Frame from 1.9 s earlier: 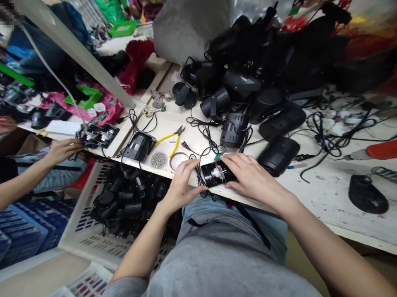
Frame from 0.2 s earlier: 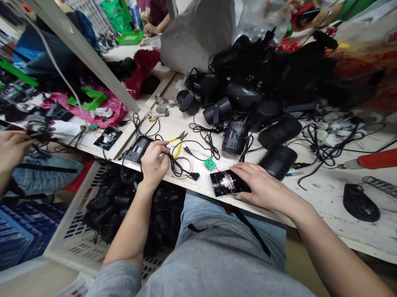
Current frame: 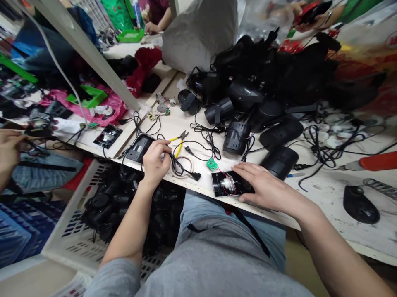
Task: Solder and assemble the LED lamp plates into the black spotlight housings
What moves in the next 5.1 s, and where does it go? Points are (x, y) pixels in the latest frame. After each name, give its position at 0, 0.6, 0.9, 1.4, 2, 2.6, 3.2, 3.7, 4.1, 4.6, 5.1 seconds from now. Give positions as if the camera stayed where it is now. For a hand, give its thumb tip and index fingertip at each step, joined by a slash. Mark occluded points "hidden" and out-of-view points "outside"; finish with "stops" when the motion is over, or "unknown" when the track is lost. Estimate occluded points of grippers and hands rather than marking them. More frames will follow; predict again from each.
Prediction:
bundled black power cord with plug: (177, 166) (179, 165) (184, 155) stops
small green circuit board: (212, 165) (212, 165) (216, 166) (214, 168) (208, 176) (209, 182) (213, 192) (210, 198) (209, 196) hidden hidden
left hand: (165, 152)/(170, 153) (168, 153)/(175, 152) (204, 164)/(216, 163) (205, 166)/(216, 171) (211, 185)/(211, 180) (220, 191)/(217, 180) (222, 198)/(218, 198) (225, 199)/(218, 199) (222, 194)/(219, 199) (222, 199)/(227, 195) (220, 202)/(225, 198)
right hand: (239, 193)/(231, 168) (229, 161)/(222, 162) (241, 184)/(237, 185) (236, 190)/(234, 192) (233, 186)/(231, 189) (234, 189)/(233, 190) (232, 195)/(230, 194) (230, 196)/(227, 197) (232, 194)/(229, 195) (227, 203)/(226, 197) (226, 201)/(223, 200)

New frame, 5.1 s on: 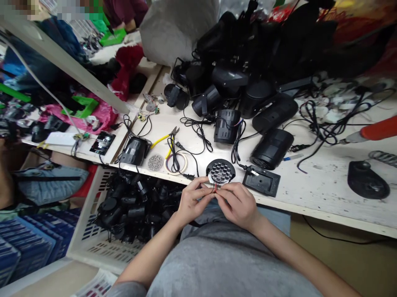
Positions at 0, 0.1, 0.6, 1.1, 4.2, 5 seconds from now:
open black spotlight housing with LED plate: (220, 173) (221, 173) (224, 165) (220, 166) stops
bundled black power cord with plug: (174, 153) (174, 153) (174, 153) (174, 153) (170, 158) (171, 180)
small green circuit board: hidden hidden (206, 192) (214, 187) (202, 173) (202, 173)
left hand: (214, 194)/(219, 190) (214, 194)/(219, 189) (215, 196)/(221, 181) (217, 195)/(220, 168) (173, 157)/(164, 163) (177, 196)/(168, 204)
right hand: (219, 193)/(216, 192) (219, 193)/(216, 193) (221, 187)/(220, 187) (228, 177)/(227, 175) (241, 231)/(232, 220) (194, 217)/(188, 213)

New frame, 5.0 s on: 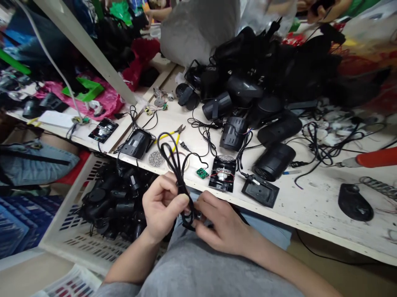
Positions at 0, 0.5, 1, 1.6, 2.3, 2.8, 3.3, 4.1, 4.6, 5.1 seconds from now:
open black spotlight housing with LED plate: (222, 174) (222, 174) (225, 174) (225, 166) (244, 177) hidden hidden hidden hidden hidden
bundled black power cord with plug: (179, 177) (223, 183) hidden hidden hidden hidden hidden hidden hidden hidden
small green circuit board: (202, 173) (202, 173) (245, 176) (247, 178) (263, 202) hidden hidden hidden hidden hidden
left hand: (188, 193)/(174, 200) (199, 178)/(188, 154) (239, 188)/(217, 157) (236, 177)/(217, 153) (245, 193)/(237, 158) unknown
right hand: (195, 218)/(189, 213) (245, 200)/(238, 196) unknown

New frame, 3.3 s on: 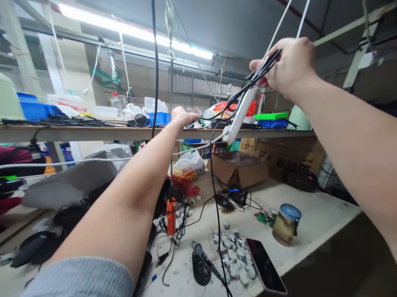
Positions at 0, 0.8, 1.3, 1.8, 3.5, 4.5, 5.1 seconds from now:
open black spotlight housing with LED plate: (194, 121) (188, 125) (188, 125) (188, 125) (188, 125) (194, 123) (180, 242)
bundled black power cord with plug: (253, 81) (233, 94) (236, 106) (238, 117) (244, 83) hidden hidden
small green circuit board: (219, 141) (199, 126) (199, 126) (199, 126) hidden hidden (203, 294)
left hand: (199, 118)/(188, 119) (259, 159)/(253, 159) (240, 130)/(232, 127) (240, 129)/(229, 126) (249, 170)/(246, 174) (196, 125)/(190, 117) (180, 286)/(163, 224)
right hand: (280, 34)/(263, 70) (237, 87)/(244, 84) unknown

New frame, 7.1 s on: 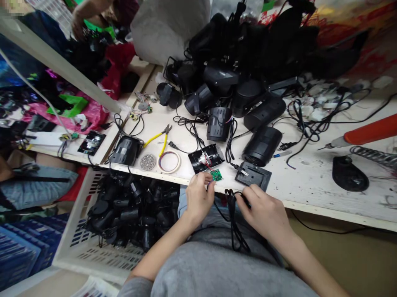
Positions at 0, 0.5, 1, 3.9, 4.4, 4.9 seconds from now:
bundled black power cord with plug: (234, 219) (212, 221) stops
small green circuit board: (216, 175) (214, 181) (210, 181) (203, 182) (204, 182) (204, 188)
left hand: (212, 181)/(211, 180) (214, 185)/(207, 178) (210, 185)/(206, 175) (197, 190)/(205, 176) (198, 189)/(204, 176) (205, 182)/(208, 177)
right hand: (238, 193)/(244, 201) (253, 212)/(248, 216) (259, 214)/(263, 225) unknown

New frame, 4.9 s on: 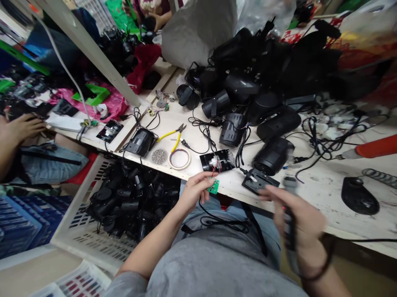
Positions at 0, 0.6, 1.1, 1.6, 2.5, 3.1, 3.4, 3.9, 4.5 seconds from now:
open black spotlight housing with LED plate: (216, 161) (214, 160) (215, 163) (217, 164) (218, 163) (219, 164) (220, 166) (219, 167) (219, 169)
small green circuit board: (213, 186) (203, 170) (204, 174) hidden hidden hidden (198, 183) (201, 187) (197, 186)
soldering iron with grey handle: (290, 216) (224, 182) (227, 180) (228, 180) (230, 176) (231, 180) (229, 182) (226, 185) (231, 186)
left hand: (216, 180)/(217, 177) (208, 170)/(207, 175) (217, 176)/(210, 153) (215, 177)/(212, 154) (216, 170)/(209, 155) (216, 176)/(212, 154) (211, 177)/(208, 177) (212, 178)/(212, 178) (210, 178)/(212, 182)
right hand: (259, 193)/(253, 183) (215, 171)/(219, 165) (223, 170)/(220, 165) (225, 168)/(221, 165) (223, 178)/(219, 181) (222, 181)/(218, 186) (220, 183)/(217, 188) (219, 184)/(216, 190) (223, 187)/(220, 190)

